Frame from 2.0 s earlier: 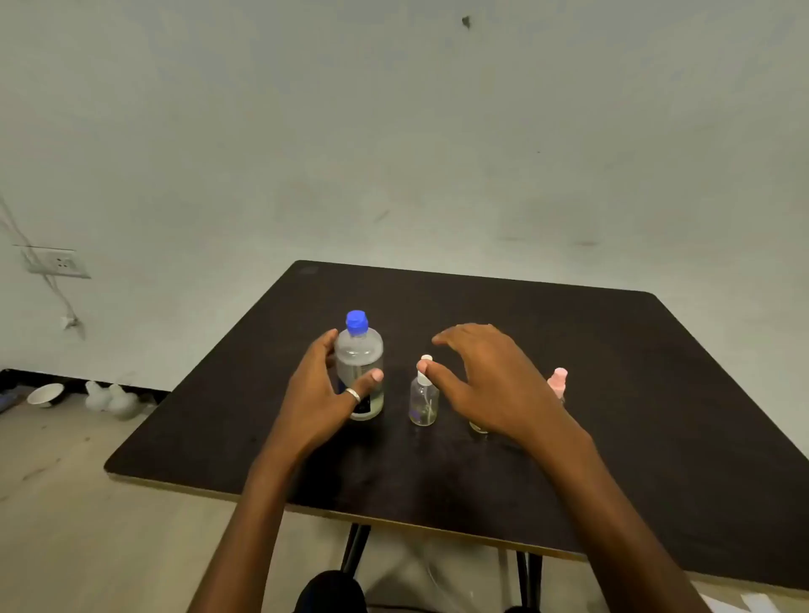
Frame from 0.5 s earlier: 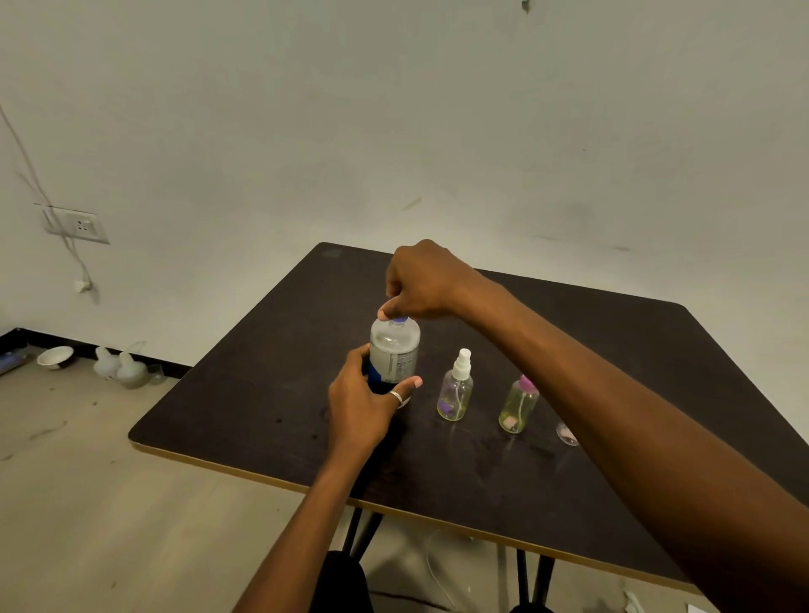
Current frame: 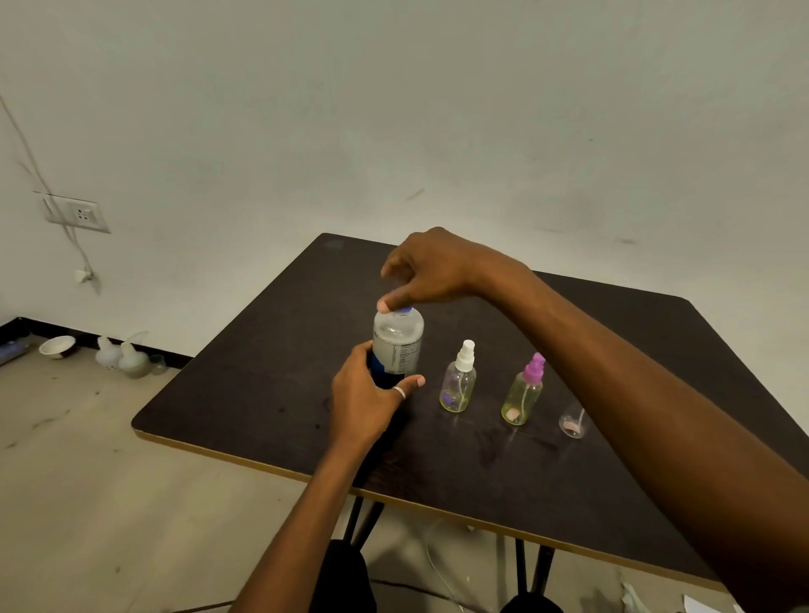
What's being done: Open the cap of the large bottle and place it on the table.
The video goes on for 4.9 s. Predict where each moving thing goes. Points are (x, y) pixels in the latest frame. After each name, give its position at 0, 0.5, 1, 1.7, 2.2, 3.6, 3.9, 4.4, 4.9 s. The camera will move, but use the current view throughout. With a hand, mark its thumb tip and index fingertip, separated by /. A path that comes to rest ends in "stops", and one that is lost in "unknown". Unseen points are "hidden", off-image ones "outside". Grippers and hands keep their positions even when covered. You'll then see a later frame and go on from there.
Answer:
right hand: (379, 302)/(389, 287) (386, 306)/(402, 299) (374, 286)/(410, 287) (392, 310)/(387, 278) (376, 290)/(415, 293) (388, 299)/(416, 295) (402, 306)/(386, 296) (375, 280)/(426, 288) (393, 303)/(404, 300)

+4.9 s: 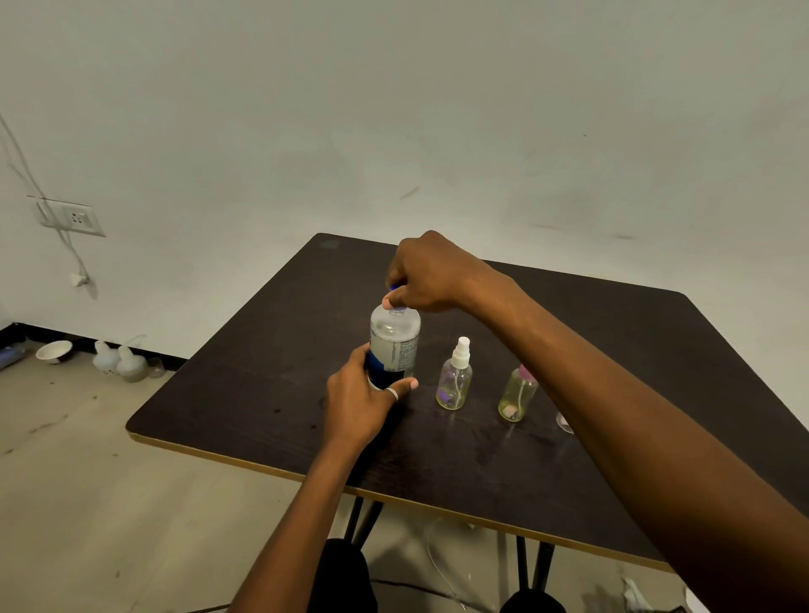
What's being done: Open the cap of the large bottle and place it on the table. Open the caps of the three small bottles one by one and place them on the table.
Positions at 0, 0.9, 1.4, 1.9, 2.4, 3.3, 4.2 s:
blue screw cap: (397, 294) (399, 285) (419, 284) hidden hidden (423, 335) (423, 335)
left hand: (416, 382)/(376, 344) (416, 382)/(375, 343) (416, 384)/(377, 345) (416, 383)/(378, 345) (415, 382)/(377, 344) (429, 394)/(364, 350) (478, 395)/(451, 365)
right hand: (386, 302)/(398, 298) (401, 291)/(381, 278) (425, 293)/(411, 279) (419, 323)/(417, 318) (420, 337)/(420, 325) (445, 325)/(444, 321) (454, 329)/(468, 337)

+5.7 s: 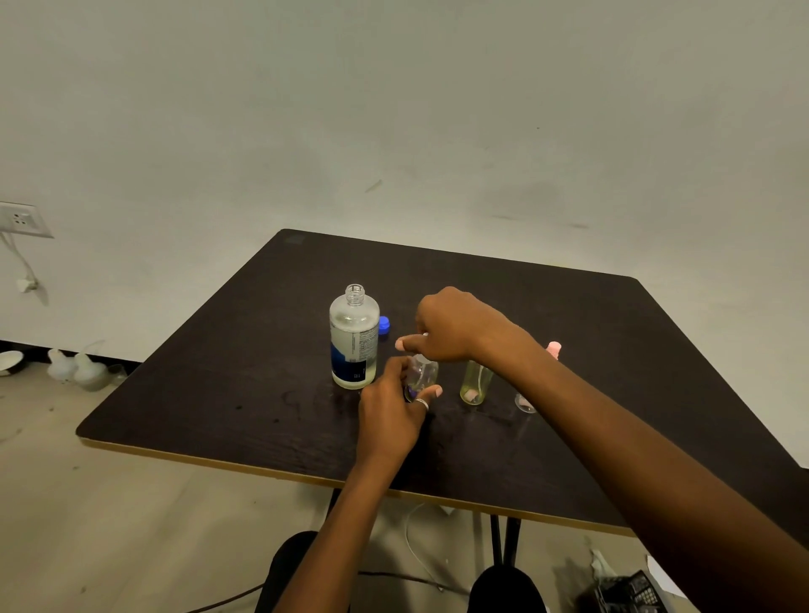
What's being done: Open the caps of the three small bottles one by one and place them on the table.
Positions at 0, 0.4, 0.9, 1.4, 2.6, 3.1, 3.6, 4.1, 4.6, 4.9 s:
white spray cap with tube: hidden (423, 346) (423, 346) (423, 345) (426, 346) (426, 338) (454, 265) (432, 324) (429, 345) (428, 345)
right hand: (398, 342)/(435, 344) (428, 347)/(417, 352) (404, 344)/(432, 341) (416, 358)/(405, 340) (430, 356)/(410, 350) (415, 348)/(427, 345) (449, 275)/(436, 275) (423, 311)/(430, 311) (415, 332)/(424, 328) (416, 332)/(424, 330)

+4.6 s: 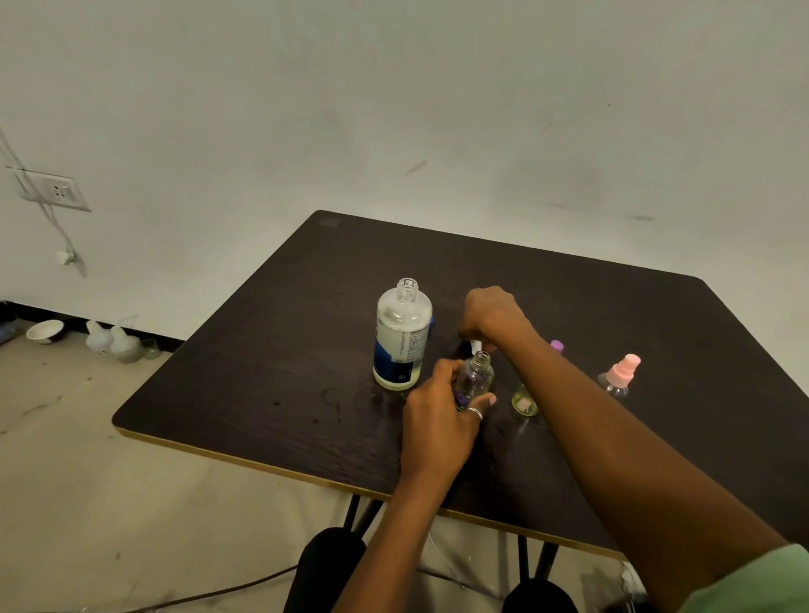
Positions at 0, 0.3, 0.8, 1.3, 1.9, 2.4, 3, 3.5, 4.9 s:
purple spray cap with tube: (556, 348) (556, 348) (556, 348) (556, 348) (556, 348) (556, 372) (567, 370) (576, 369) hidden
small yellowish bottle: (525, 399) (525, 399) (525, 399) (525, 399) (525, 399) (525, 399) (525, 399) (542, 401) (539, 401)
left hand: (493, 396)/(471, 364) (493, 397)/(470, 365) (493, 396)/(469, 365) (495, 397)/(472, 366) (498, 401)/(461, 359) (505, 412)/(447, 355) (579, 444)/(529, 382) (574, 417)/(562, 397) (570, 417)/(553, 391)
right hand: (462, 330)/(472, 326) (462, 330)/(471, 328) (460, 329)/(472, 328) (465, 285)/(493, 293) (527, 308)/(569, 322) (523, 350)/(554, 357) (548, 378)/(564, 371) (543, 372)/(571, 376) (550, 371)/(571, 374)

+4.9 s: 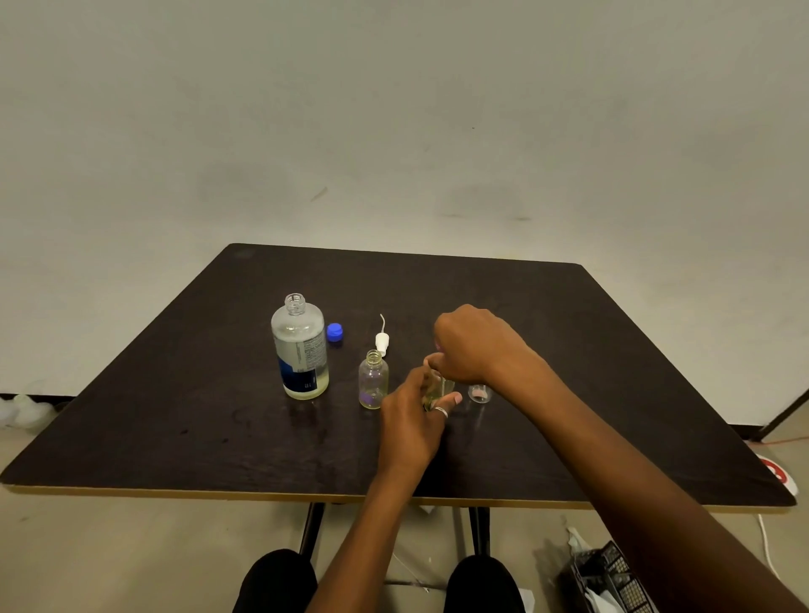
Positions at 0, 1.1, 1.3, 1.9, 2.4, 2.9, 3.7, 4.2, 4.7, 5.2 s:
left hand: (457, 393)/(441, 374) (457, 394)/(442, 374) (458, 394)/(441, 375) (458, 396)/(441, 369) (457, 395)/(440, 370) (457, 395)/(440, 369) (457, 393)/(438, 368) (457, 394)/(440, 370) (465, 398)/(437, 363) (473, 412)/(414, 362)
right hand: (430, 356)/(447, 355) (423, 357)/(445, 355) (424, 353)/(451, 355) (465, 280)/(453, 282) (439, 295)/(444, 296) (426, 332)/(427, 333) (413, 336)/(424, 336) (409, 311)/(430, 310) (456, 323)/(478, 321) (478, 355)/(480, 344)

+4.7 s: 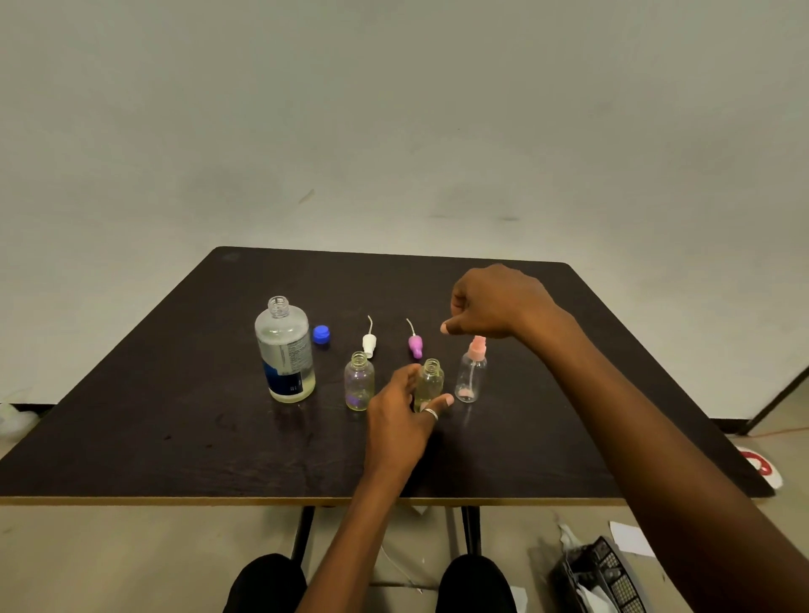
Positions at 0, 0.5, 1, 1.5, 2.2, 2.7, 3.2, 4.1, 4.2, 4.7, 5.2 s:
light pink spray cap with tube: (478, 346) (483, 352) (489, 357) (507, 359) (501, 350) (502, 352) (502, 354) (502, 350) (502, 349) (503, 347) (525, 295)
small clear bottle: (469, 378) (472, 380) (491, 386) (503, 390) (496, 384) (498, 380) (495, 382) (497, 381) stops
left hand: (451, 399)/(423, 364) (459, 412)/(400, 363) (527, 421)/(488, 377) (521, 394)/(512, 372) (502, 391)/(499, 363) (506, 390)/(502, 367) (507, 389)/(497, 366) (507, 391)/(500, 367) (508, 391)/(500, 366) (509, 391)/(503, 369) (508, 389)/(493, 363)
right hand: (441, 323)/(463, 321) (463, 355)/(466, 344) (491, 353)/(487, 359) (506, 362)/(497, 363) (493, 358)/(499, 358) (478, 341)/(518, 352) (494, 364)/(480, 353) (482, 348)/(516, 357) (490, 355)/(506, 361) (483, 352)/(511, 358) (524, 304)/(519, 309)

